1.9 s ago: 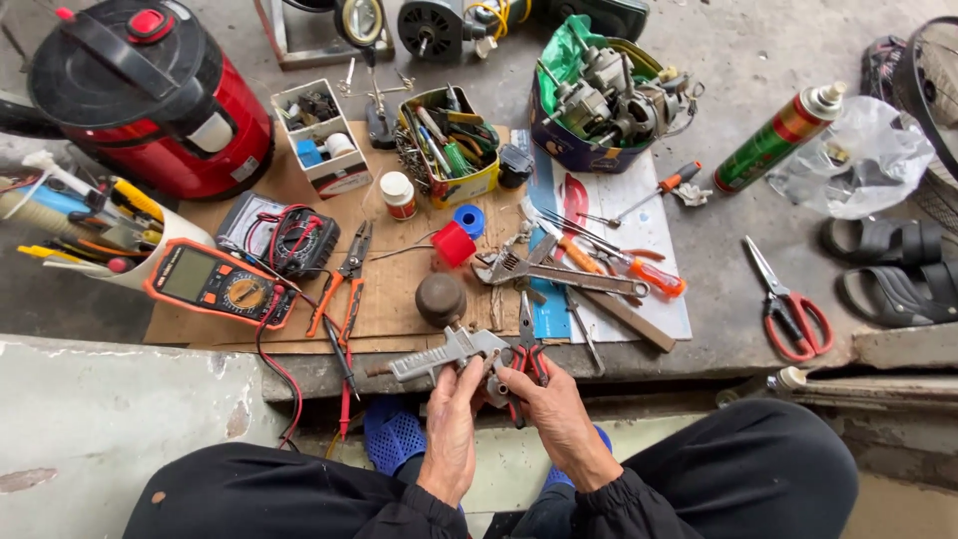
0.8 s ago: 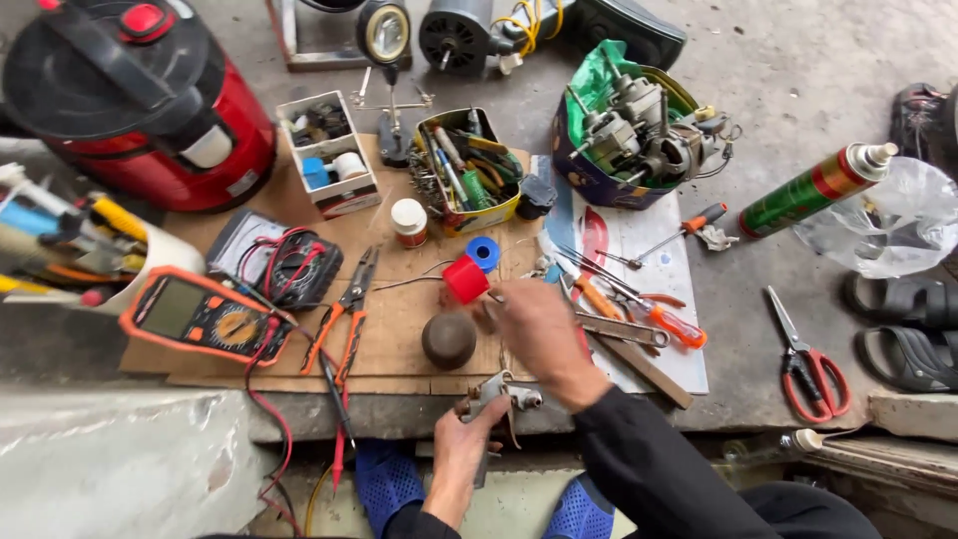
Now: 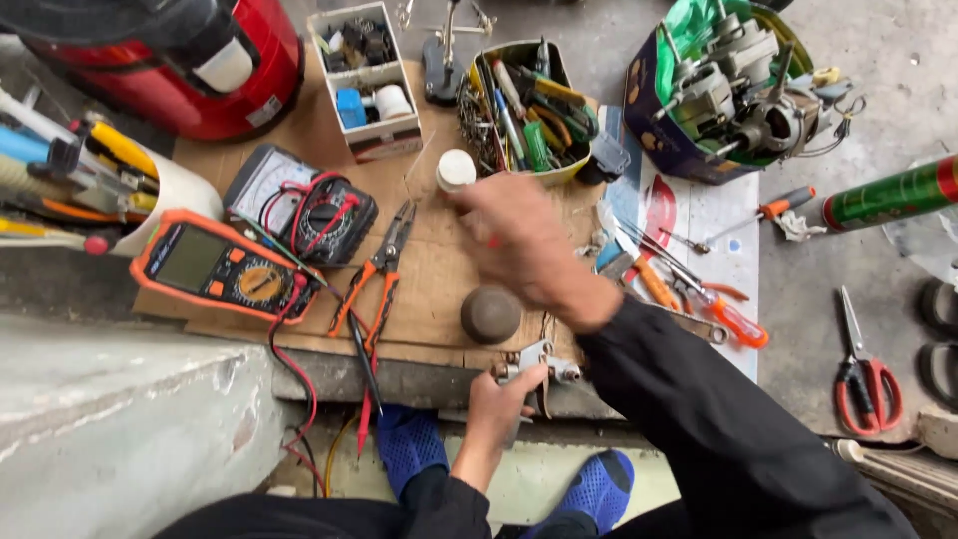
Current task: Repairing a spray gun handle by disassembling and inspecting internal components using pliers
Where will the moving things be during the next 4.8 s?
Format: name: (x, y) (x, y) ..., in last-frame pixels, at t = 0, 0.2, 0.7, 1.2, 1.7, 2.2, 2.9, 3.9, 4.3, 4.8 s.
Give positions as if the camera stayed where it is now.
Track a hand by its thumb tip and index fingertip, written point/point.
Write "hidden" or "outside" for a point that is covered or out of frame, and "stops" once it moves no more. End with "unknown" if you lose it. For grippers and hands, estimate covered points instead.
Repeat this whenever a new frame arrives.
thin flat metal spanner: (562, 289) (608, 306) (569, 386) (562, 386) (559, 375) (552, 383) (551, 396) (566, 384) (563, 379) (557, 384)
left hand: (542, 366)/(527, 364) (549, 372)/(513, 374) (547, 385)/(520, 377) stops
right hand: (447, 217)/(440, 204) (607, 278)/(602, 269) (578, 398)/(570, 384) (577, 400)/(566, 390) (578, 378)/(586, 389) (564, 393)/(551, 388) (557, 414)/(551, 391) (589, 398)/(587, 403) (587, 392)/(581, 392) (580, 381)/(601, 400)

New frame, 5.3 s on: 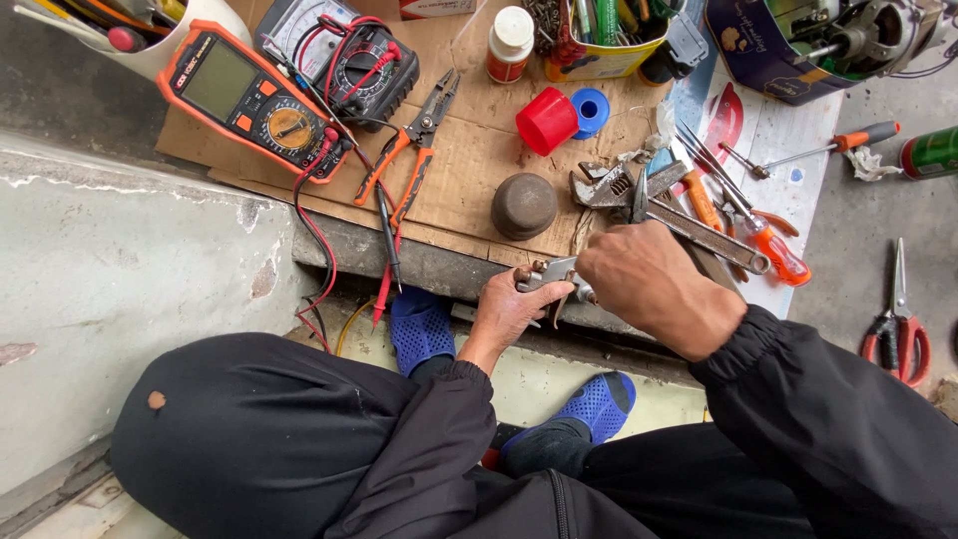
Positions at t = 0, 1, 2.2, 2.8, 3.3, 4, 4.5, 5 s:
right hand: (605, 264)/(614, 291) (607, 274)/(624, 285) (593, 320)/(582, 307) (601, 291)/(600, 297) (606, 306)/(597, 299) (604, 295)/(601, 299) (609, 304)/(596, 293) (596, 302)/(586, 291)

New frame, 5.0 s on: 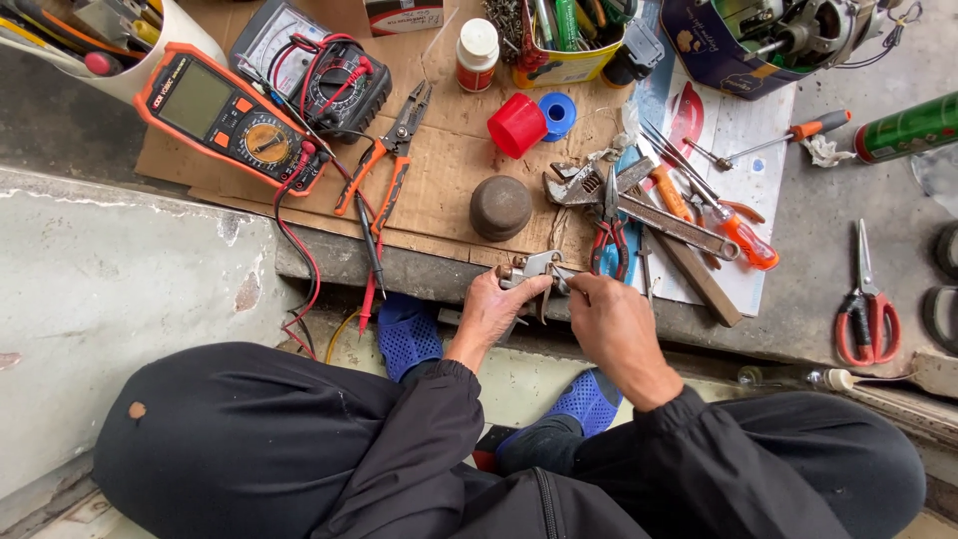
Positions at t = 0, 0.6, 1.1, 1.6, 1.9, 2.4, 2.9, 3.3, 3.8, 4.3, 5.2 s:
silver metal spray gun: (533, 268) (530, 264) (532, 268) (532, 264) (533, 263) (536, 254) (523, 245) (517, 268) stops
thin flat metal spanner: (564, 280) (546, 297) (583, 339) (556, 335) (552, 330) (604, 316) (633, 320) (602, 333) (597, 343) hidden hidden
left hand: (546, 280)/(529, 276) (544, 277)/(528, 278) (541, 280)/(526, 281) (543, 278)/(527, 283) (549, 276)/(531, 284) (544, 254)/(516, 242) (524, 253)/(515, 231) (574, 237)/(562, 240) (509, 184)/(510, 199) (494, 143)/(491, 168) (576, 168)/(579, 169)
right hand: (573, 295)/(563, 286) (567, 308)/(554, 288) (567, 295)/(549, 268) (555, 285)/(553, 262) (552, 279)/(553, 256) (593, 279)/(587, 247) (623, 281)/(605, 241) (593, 285)/(572, 248) (565, 281)/(538, 249) (586, 216)/(577, 219) (641, 191)/(619, 181)

